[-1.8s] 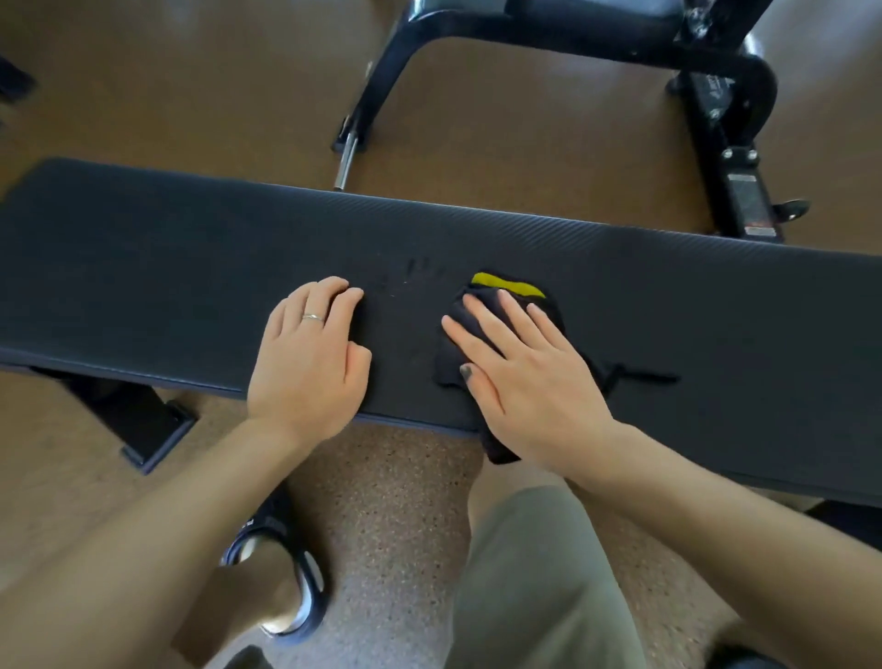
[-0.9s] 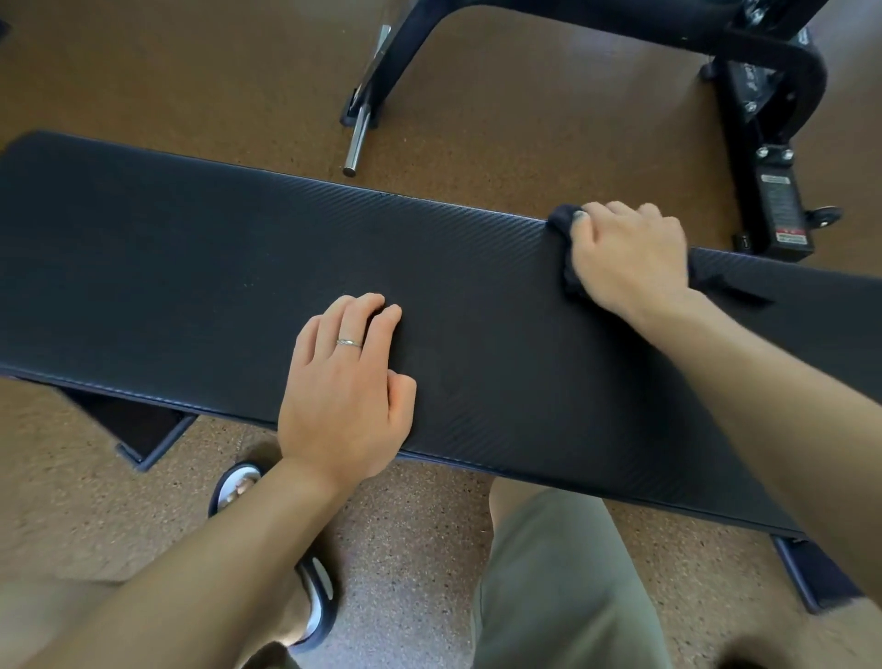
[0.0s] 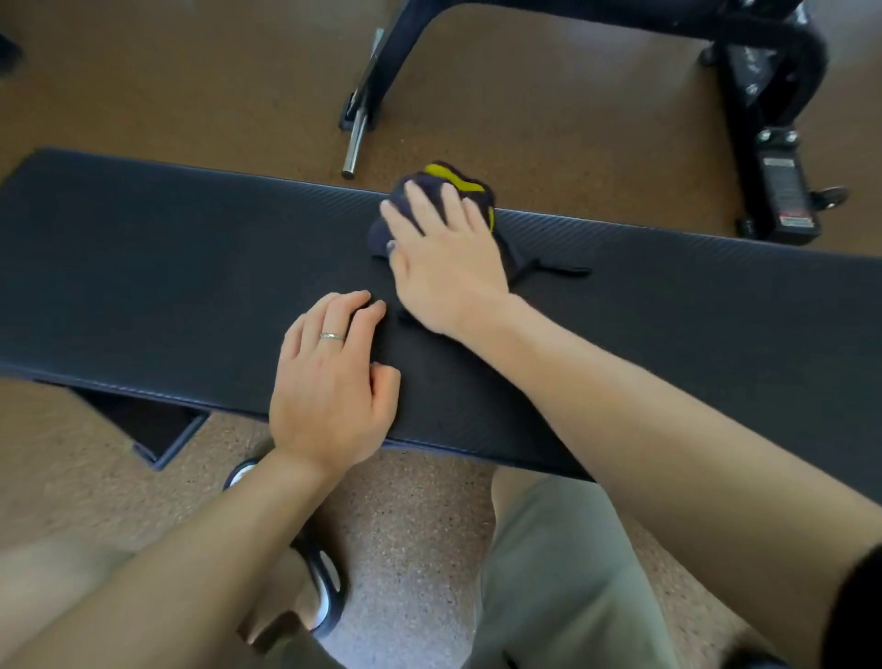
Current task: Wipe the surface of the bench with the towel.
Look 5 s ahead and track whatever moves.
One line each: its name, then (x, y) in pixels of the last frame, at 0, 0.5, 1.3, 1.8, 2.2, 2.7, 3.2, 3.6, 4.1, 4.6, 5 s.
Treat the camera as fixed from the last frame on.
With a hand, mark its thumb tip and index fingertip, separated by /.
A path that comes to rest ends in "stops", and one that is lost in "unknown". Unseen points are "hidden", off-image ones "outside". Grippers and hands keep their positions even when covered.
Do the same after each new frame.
dark gray and yellow towel: (438, 230) (503, 291) (350, 378) (456, 394) (455, 262) (347, 358) (356, 281) (329, 285) (282, 322) (256, 281) (307, 218)
left hand: (368, 359)/(369, 311) (311, 322)/(315, 287) (251, 329)/(232, 293) (251, 326)/(231, 292) (254, 327)/(236, 292) (263, 331)/(241, 295) (211, 310)/(228, 292) (182, 306)/(198, 288) (193, 311)/(199, 289) (181, 295)/(181, 260) (186, 296)/(184, 249)
right hand: (398, 246)/(396, 205) (457, 299)/(457, 253) (333, 426)/(290, 370) (414, 425)/(394, 365) (421, 264)/(423, 223) (298, 372)/(311, 314) (310, 277)/(335, 230) (281, 272)/(306, 230) (234, 321)/(263, 274) (204, 284)/(230, 244) (277, 185)/(295, 169)

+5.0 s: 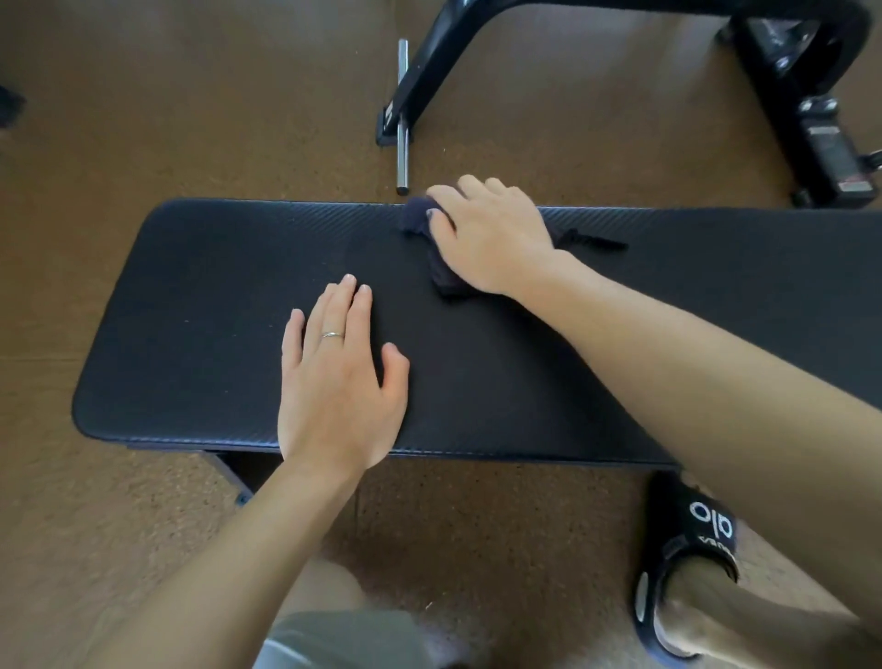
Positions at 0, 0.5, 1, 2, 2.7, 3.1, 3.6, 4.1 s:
dark gray and yellow towel: (462, 241) (411, 234) (567, 229) (528, 351) (551, 410) (396, 398) (508, 377) (427, 373)
left hand: (385, 340)/(358, 290) (387, 344)/(359, 291) (387, 346)/(358, 293) (379, 351)/(356, 291) (292, 333)/(289, 287) (289, 335)/(293, 287) (291, 339)/(293, 287) (290, 345)/(293, 290)
right hand: (441, 211)/(440, 192) (377, 217)/(393, 202) (539, 198)/(551, 201) (501, 363)/(495, 308) (520, 458)/(499, 397) (369, 442)/(342, 382) (475, 400)/(447, 344) (397, 404)/(367, 352)

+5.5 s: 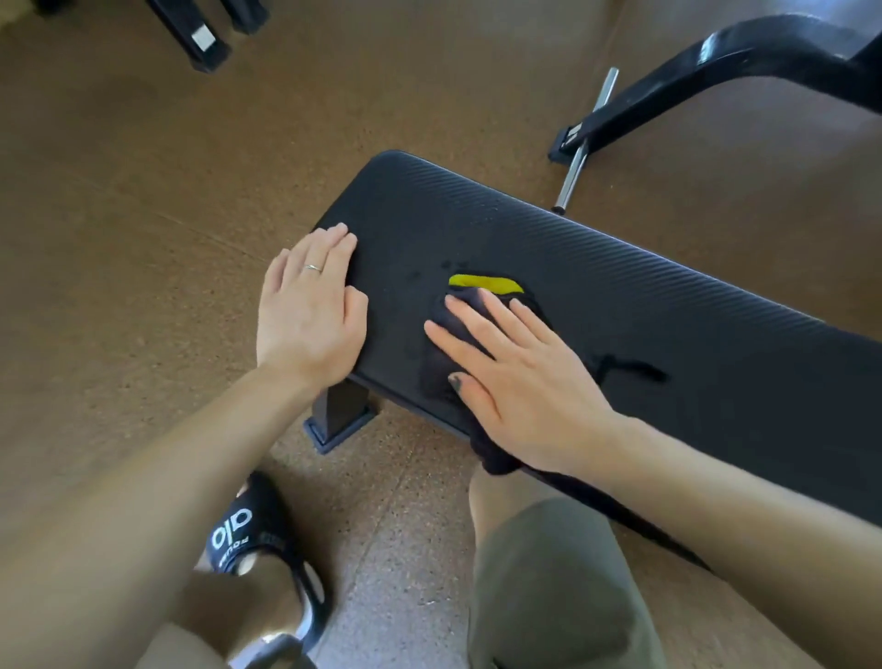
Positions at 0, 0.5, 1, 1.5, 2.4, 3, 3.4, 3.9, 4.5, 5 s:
dark gray and yellow towel: (489, 356) (441, 305) (499, 221) (442, 194) (446, 216) (441, 246) (435, 224) (416, 347) (436, 367) (346, 326)
left hand: (345, 284)/(346, 240) (342, 286)/(343, 241) (343, 284)/(346, 239) (344, 284)/(345, 239) (341, 286)/(344, 241) (337, 286)/(342, 239) (335, 283)/(344, 239) (268, 268)/(302, 253) (266, 290)/(310, 263) (236, 293)/(280, 275)
right hand: (459, 369)/(439, 319) (405, 325)/(402, 277) (486, 201)/(486, 173) (420, 163)/(436, 150) (421, 226)/(423, 186) (408, 265)/(412, 222) (410, 229)/(411, 197) (399, 400)/(372, 342) (446, 408)/(398, 358) (346, 370)/(311, 313)

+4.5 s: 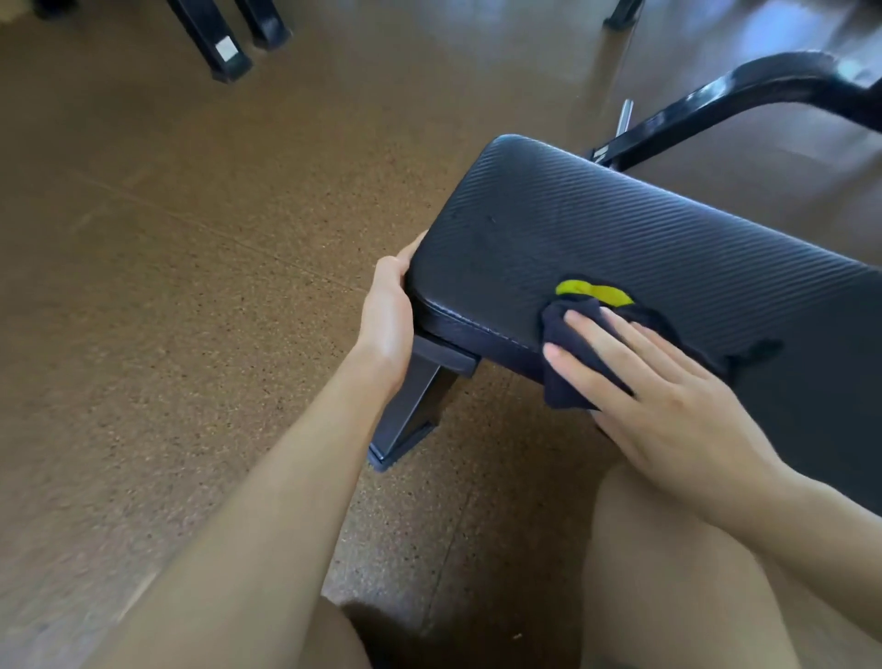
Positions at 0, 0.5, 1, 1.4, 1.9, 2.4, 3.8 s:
dark gray and yellow towel: (604, 345) (501, 301) (452, 258) (543, 310) (494, 172) (483, 226) (556, 178)
left hand: (403, 264)/(443, 239) (376, 265)/(413, 250) (397, 261)/(425, 255) (409, 256)/(420, 262) (399, 265)/(418, 261) stops
right hand: (606, 392)/(564, 335) (493, 353)/(464, 287) (423, 295)/(413, 241) (519, 356)/(494, 294) (464, 137)/(468, 163) (461, 237)/(443, 214) (535, 174)/(529, 155)

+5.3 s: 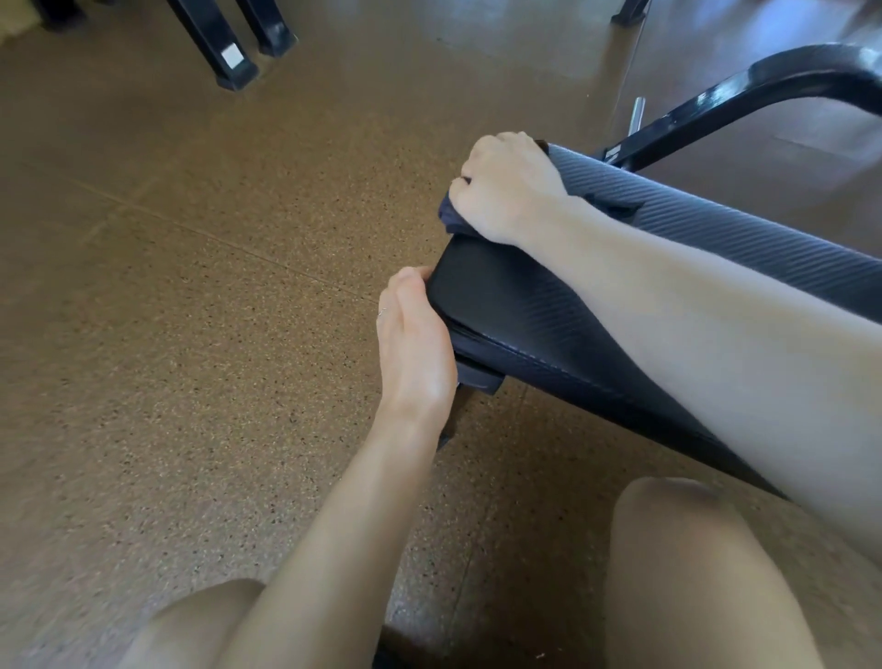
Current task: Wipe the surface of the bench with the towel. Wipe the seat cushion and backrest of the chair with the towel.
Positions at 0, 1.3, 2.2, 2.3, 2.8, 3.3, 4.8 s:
dark gray and yellow towel: (489, 196) hidden hidden hidden hidden hidden outside

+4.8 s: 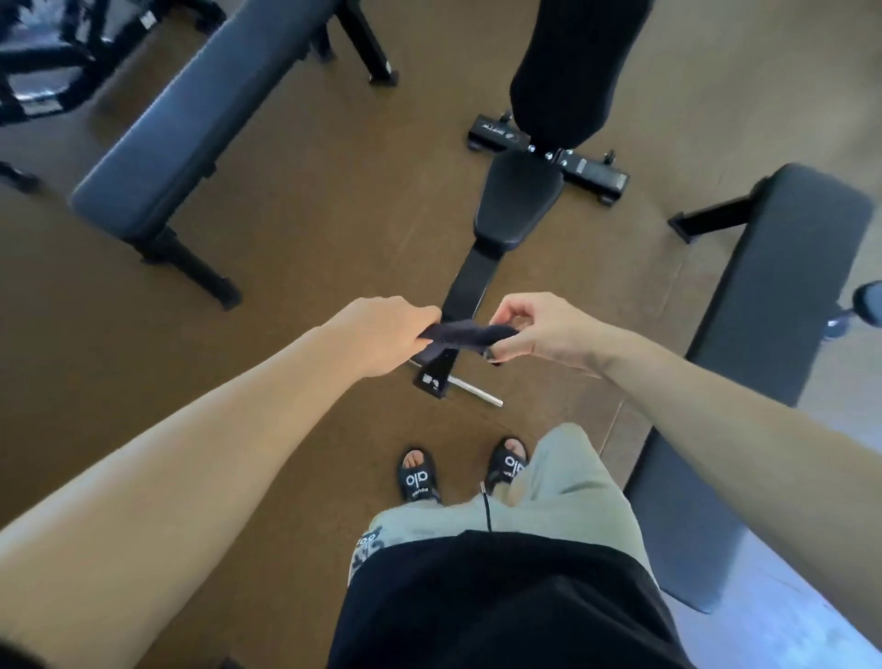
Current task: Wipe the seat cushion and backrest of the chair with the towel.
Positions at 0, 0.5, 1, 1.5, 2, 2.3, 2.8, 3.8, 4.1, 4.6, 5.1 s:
dark gray and yellow towel: (466, 335) (598, 211) (632, 137) (580, 133) (525, 189) (513, 199) (511, 170) (518, 192) (520, 190) (532, 168) (515, 161)
left hand: (426, 328)/(426, 329) (574, 202)/(562, 205) (608, 130)/(601, 127) (550, 140)/(551, 127) (526, 199)/(513, 177) (534, 197)/(522, 181) (531, 166)/(525, 150) (535, 193)/(535, 177) (536, 192)/(539, 176) (550, 159)/(542, 161) (530, 149)/(521, 153)
right hand: (489, 358)/(493, 339) (621, 213)/(627, 214) (652, 139)/(657, 138) (602, 132)/(602, 128) (552, 194)/(544, 186) (544, 174)/(546, 164) (552, 172)/(553, 162) (556, 174)/(556, 166) (559, 174)/(559, 165) (567, 181)/(551, 184) (567, 180)/(550, 185)

